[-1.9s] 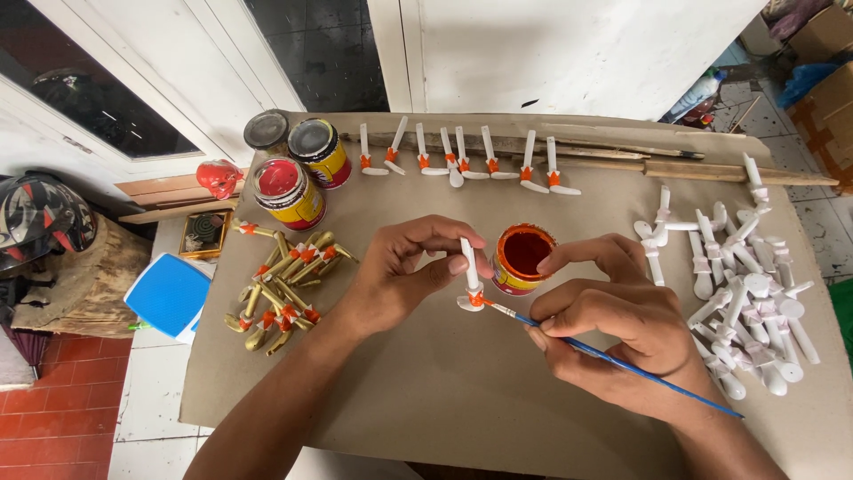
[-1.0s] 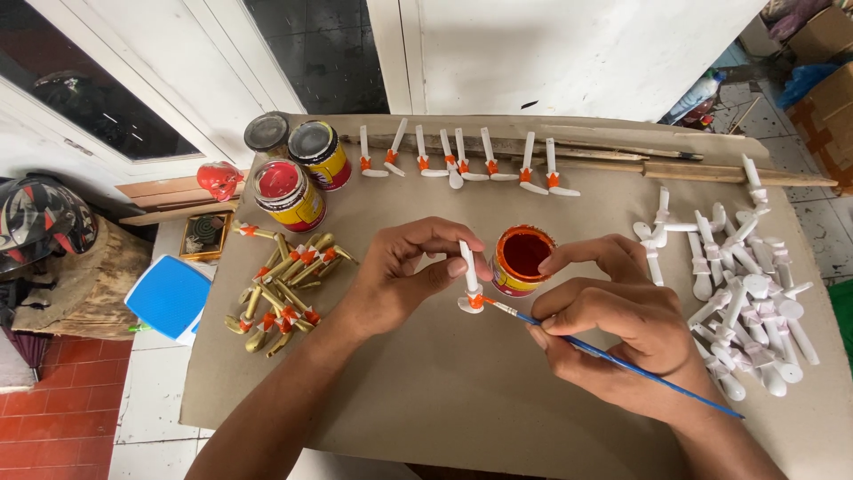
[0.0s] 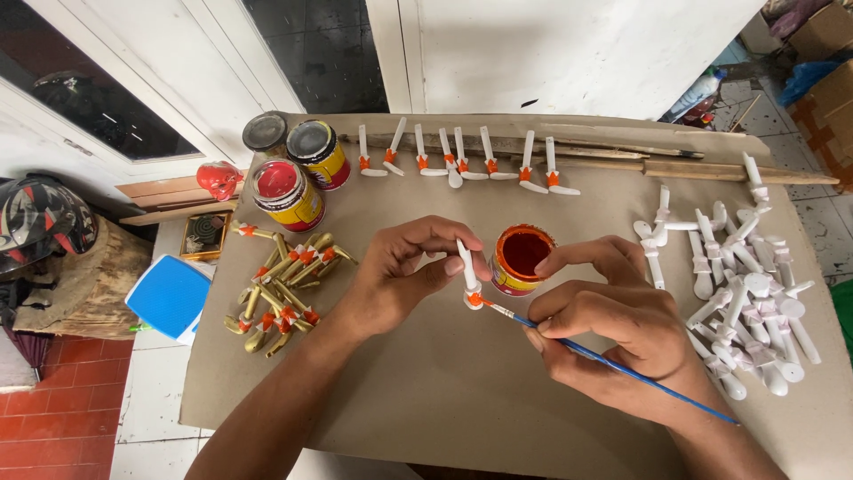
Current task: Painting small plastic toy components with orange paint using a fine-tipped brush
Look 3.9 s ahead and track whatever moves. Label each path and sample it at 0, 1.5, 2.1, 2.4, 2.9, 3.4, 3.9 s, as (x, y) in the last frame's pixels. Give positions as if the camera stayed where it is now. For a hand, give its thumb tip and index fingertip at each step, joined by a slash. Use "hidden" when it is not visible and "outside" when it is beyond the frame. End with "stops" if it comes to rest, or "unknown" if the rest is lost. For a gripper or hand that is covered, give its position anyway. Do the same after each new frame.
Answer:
blue fine-tipped paintbrush: (608, 363) (608, 361) (609, 363) (609, 362) (607, 363) (608, 362) (627, 364)
right hand: (529, 325)/(558, 337) (532, 325)/(561, 337) (530, 324)/(559, 339) (530, 326)/(558, 339) (532, 327)/(559, 339) (532, 322)/(560, 337) (549, 331)/(578, 341)

